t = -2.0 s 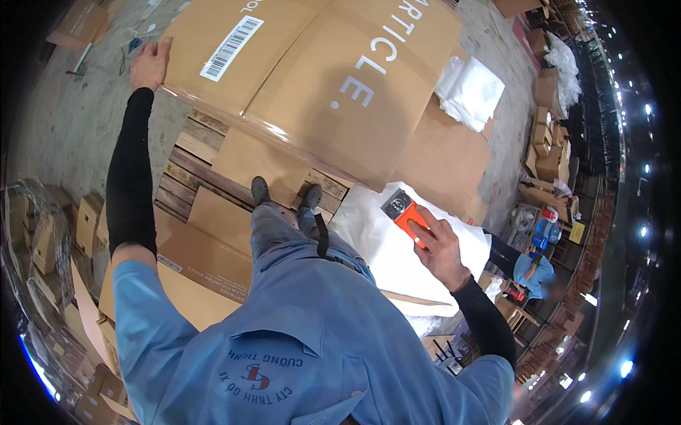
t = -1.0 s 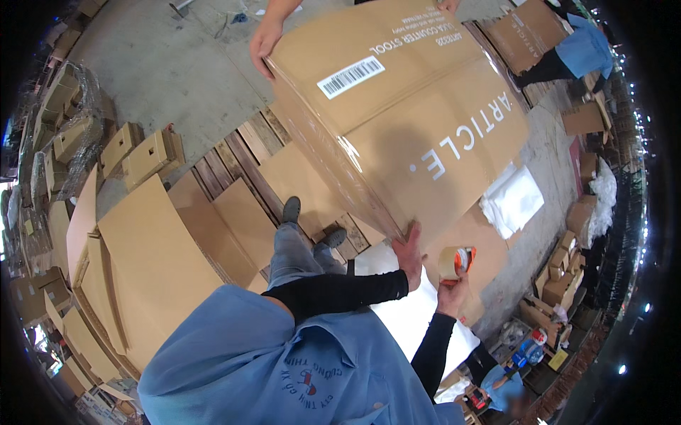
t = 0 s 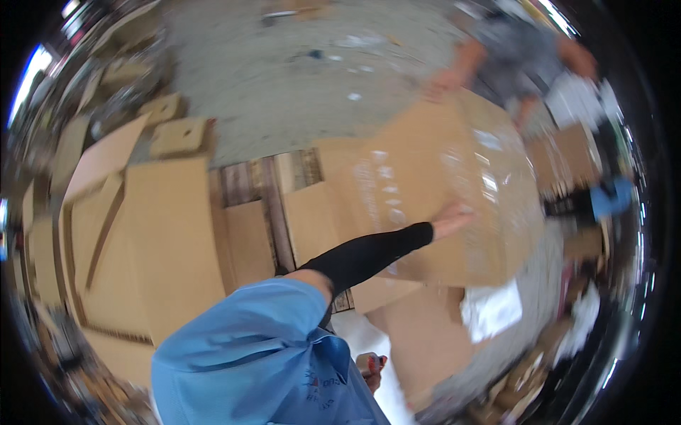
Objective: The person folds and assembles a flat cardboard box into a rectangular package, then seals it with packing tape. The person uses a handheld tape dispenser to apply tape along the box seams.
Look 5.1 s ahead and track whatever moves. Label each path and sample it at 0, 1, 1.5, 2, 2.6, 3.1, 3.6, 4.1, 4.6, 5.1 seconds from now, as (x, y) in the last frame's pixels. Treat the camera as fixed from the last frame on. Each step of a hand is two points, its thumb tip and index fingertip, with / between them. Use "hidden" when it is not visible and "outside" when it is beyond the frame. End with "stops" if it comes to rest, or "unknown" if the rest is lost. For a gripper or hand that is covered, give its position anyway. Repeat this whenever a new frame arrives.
orange tape dispenser: (370, 363) (286, 196) (161, 191) (111, 266) stops
stack of cardboard edge protectors: (98, 228) (98, 228) (98, 228) (98, 228) (106, 236) (39, 248) (56, 237) (60, 269) (115, 234) (119, 231)
left hand: (476, 216)/(463, 201) (160, 247)/(156, 254) (181, 264)/(182, 274) (196, 258)/(194, 265) (186, 249)/(175, 259) (85, 201)/(79, 236) (95, 209)/(89, 234) (74, 202)/(71, 218) (96, 209)/(102, 222) (101, 196)/(111, 211)
right hand: (372, 366)/(380, 360) (297, 197)/(287, 187) (175, 184)/(168, 183) (115, 259)/(112, 260) (108, 233)/(99, 228) (57, 230)/(55, 236) (81, 214)/(80, 225) (61, 220)/(69, 228) (97, 230)/(102, 232) (89, 216)/(89, 216)

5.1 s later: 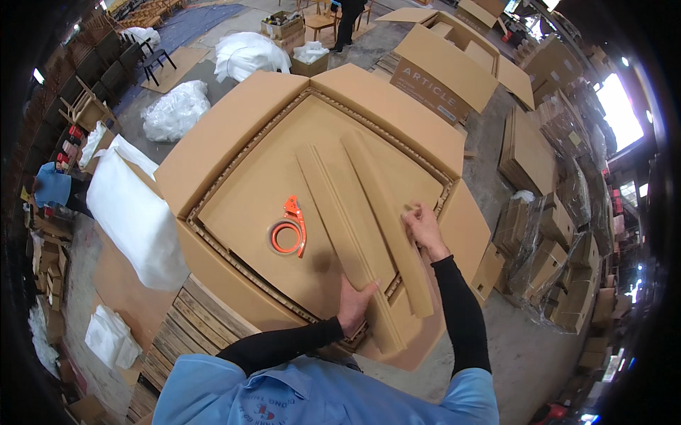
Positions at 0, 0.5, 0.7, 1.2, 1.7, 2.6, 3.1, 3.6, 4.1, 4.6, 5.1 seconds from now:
cardboard edge protector strip: (392, 218) (394, 161) (377, 117) (372, 108) (376, 107) (372, 106) (365, 108) (356, 121) (363, 116) (372, 106) (366, 119)
left hand: (377, 280)/(359, 268) (271, 180)/(264, 152) (276, 133)/(275, 118) (280, 130)/(284, 122) (294, 99)/(292, 88) (325, 84)/(317, 69) (317, 83)/(315, 67) (311, 88)/(308, 82) (327, 77)/(323, 77) (318, 74)/(320, 75) (312, 86)/(316, 79)
right hand: (400, 215)/(406, 207) (418, 204)/(414, 169) (420, 148)/(400, 122) (413, 139)/(393, 116) (417, 139)/(395, 115) (417, 135)/(394, 110) (403, 132)/(379, 109) (363, 123)/(370, 87) (379, 122)/(363, 96) (408, 124)/(381, 106) (402, 139)/(378, 121)

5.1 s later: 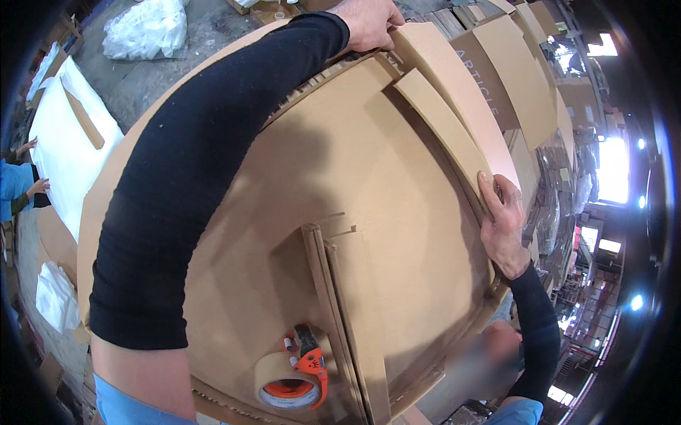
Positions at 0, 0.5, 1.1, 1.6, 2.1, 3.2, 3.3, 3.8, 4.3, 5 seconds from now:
stack of cardboard edge protectors: (349, 324) (349, 324) (349, 324) (349, 324) (349, 324) (347, 347) (351, 345) (536, 337) (550, 306) (392, 303)
cardboard edge protector strip: (460, 154) (450, 149) (412, 192) (420, 193) (444, 184) (467, 160) stops
left hand: (386, 43)/(394, 31) (377, 14)/(364, 18) (335, 38)/(354, 14) (503, 262)/(521, 241) (498, 263)/(508, 242) (185, 361)/(167, 343) (182, 360)/(160, 342) outside/(388, 401) (415, 414)/(429, 382) (420, 357)/(401, 324)
right hand: (493, 211)/(480, 173) (460, 173)/(450, 143) (410, 146)/(429, 132) (428, 171)/(447, 150) (452, 137)/(472, 128) (349, 395)/(382, 342) (352, 387)/(380, 337) outside/(482, 408) outside/(463, 407) (497, 419)/(499, 398)

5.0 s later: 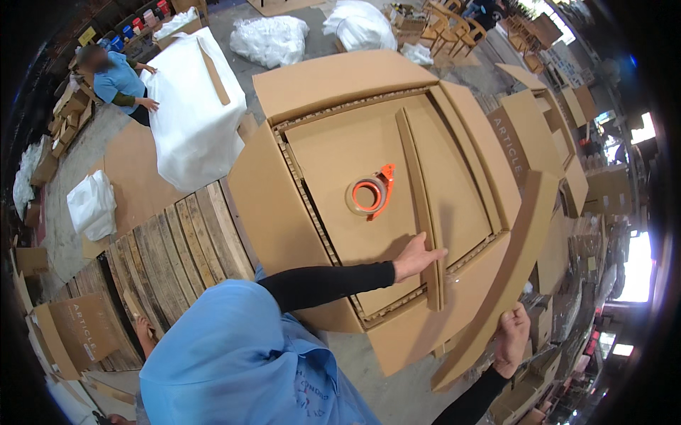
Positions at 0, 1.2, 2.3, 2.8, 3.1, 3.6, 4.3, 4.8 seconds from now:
stack of cardboard edge protectors: (425, 207) (414, 174) stops
cardboard edge protector strip: (511, 287) (321, 228) (324, 234) (327, 233) (324, 230) (326, 228) (326, 206) (311, 199)
left hand: (438, 253)/(427, 235) (291, 174)/(281, 124) (292, 180)/(282, 138) (288, 175)/(277, 130) (291, 180)/(282, 133) (289, 179)/(280, 132) (289, 169)/(280, 132) (288, 157)/(276, 131)
right hand: (504, 316)/(502, 302) (322, 255)/(343, 236) (331, 267)/(352, 250) (330, 265)/(352, 251) (333, 263)/(354, 248) (332, 263)/(354, 247) (327, 245)/(350, 227) (312, 224)/(331, 205)

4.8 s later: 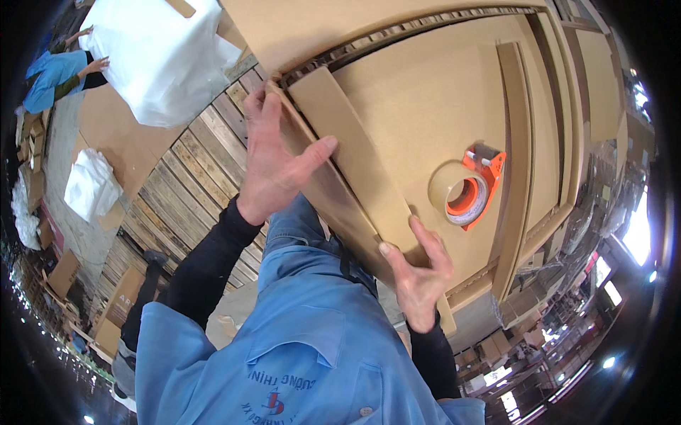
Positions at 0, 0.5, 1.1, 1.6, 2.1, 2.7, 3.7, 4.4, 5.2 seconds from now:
stack of cardboard edge protectors: (517, 170) (517, 170) (517, 170) (517, 170) (517, 170) (517, 170) (508, 200) (514, 245) (489, 233)
cardboard edge protector strip: (372, 186) (400, 239) (414, 251) (412, 256) (395, 236) (398, 223) (394, 235) stops
left hand: (333, 144)/(294, 86) (305, 117)/(250, 67) (374, 225)/(406, 204) (375, 218)/(382, 200) (385, 232)/(386, 219) (400, 113)/(408, 87) (531, 227)/(525, 194) (583, 182)/(592, 146) (562, 73)/(564, 59)
right hand: (387, 246)/(412, 218) (396, 263)/(420, 242) (402, 249)/(413, 247) (432, 249)/(449, 235) (479, 277)/(516, 278) (426, 250)/(453, 242) (498, 287)/(504, 231) (473, 278)/(500, 258) (442, 275)/(474, 265)

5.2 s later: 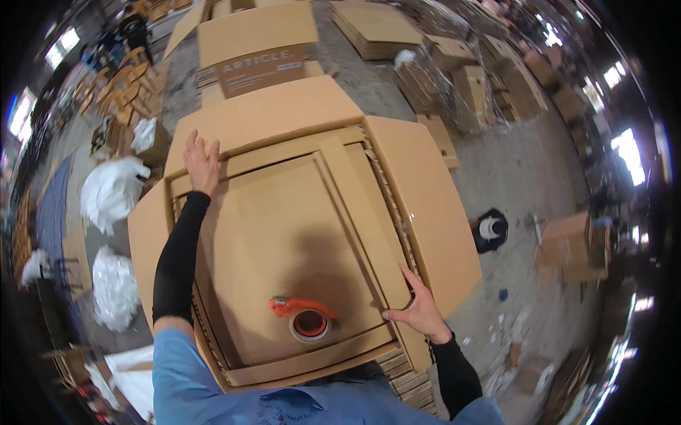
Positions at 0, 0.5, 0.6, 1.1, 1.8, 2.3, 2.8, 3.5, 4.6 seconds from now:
stack of cardboard edge protectors: (367, 246) (352, 269) stops
cardboard edge protector strip: hidden (391, 224) (389, 217) (371, 207) (368, 210) (368, 225) (367, 232) (371, 225) (368, 222)
left hand: (219, 144)/(207, 138) (341, 147)/(340, 133) (350, 136)/(348, 123) (350, 123)/(341, 121) (346, 113)/(335, 111) (363, 126)/(357, 115) (359, 127)/(357, 117) (387, 140)/(378, 127) (407, 149)/(401, 133)
right hand: (385, 313)/(398, 265) (403, 293)/(418, 249) (399, 294)/(415, 251) (393, 280)/(409, 237) (393, 271)/(398, 242) (398, 270)/(400, 243) (365, 283)/(378, 253) (390, 217)/(414, 181) (368, 223)/(379, 199)

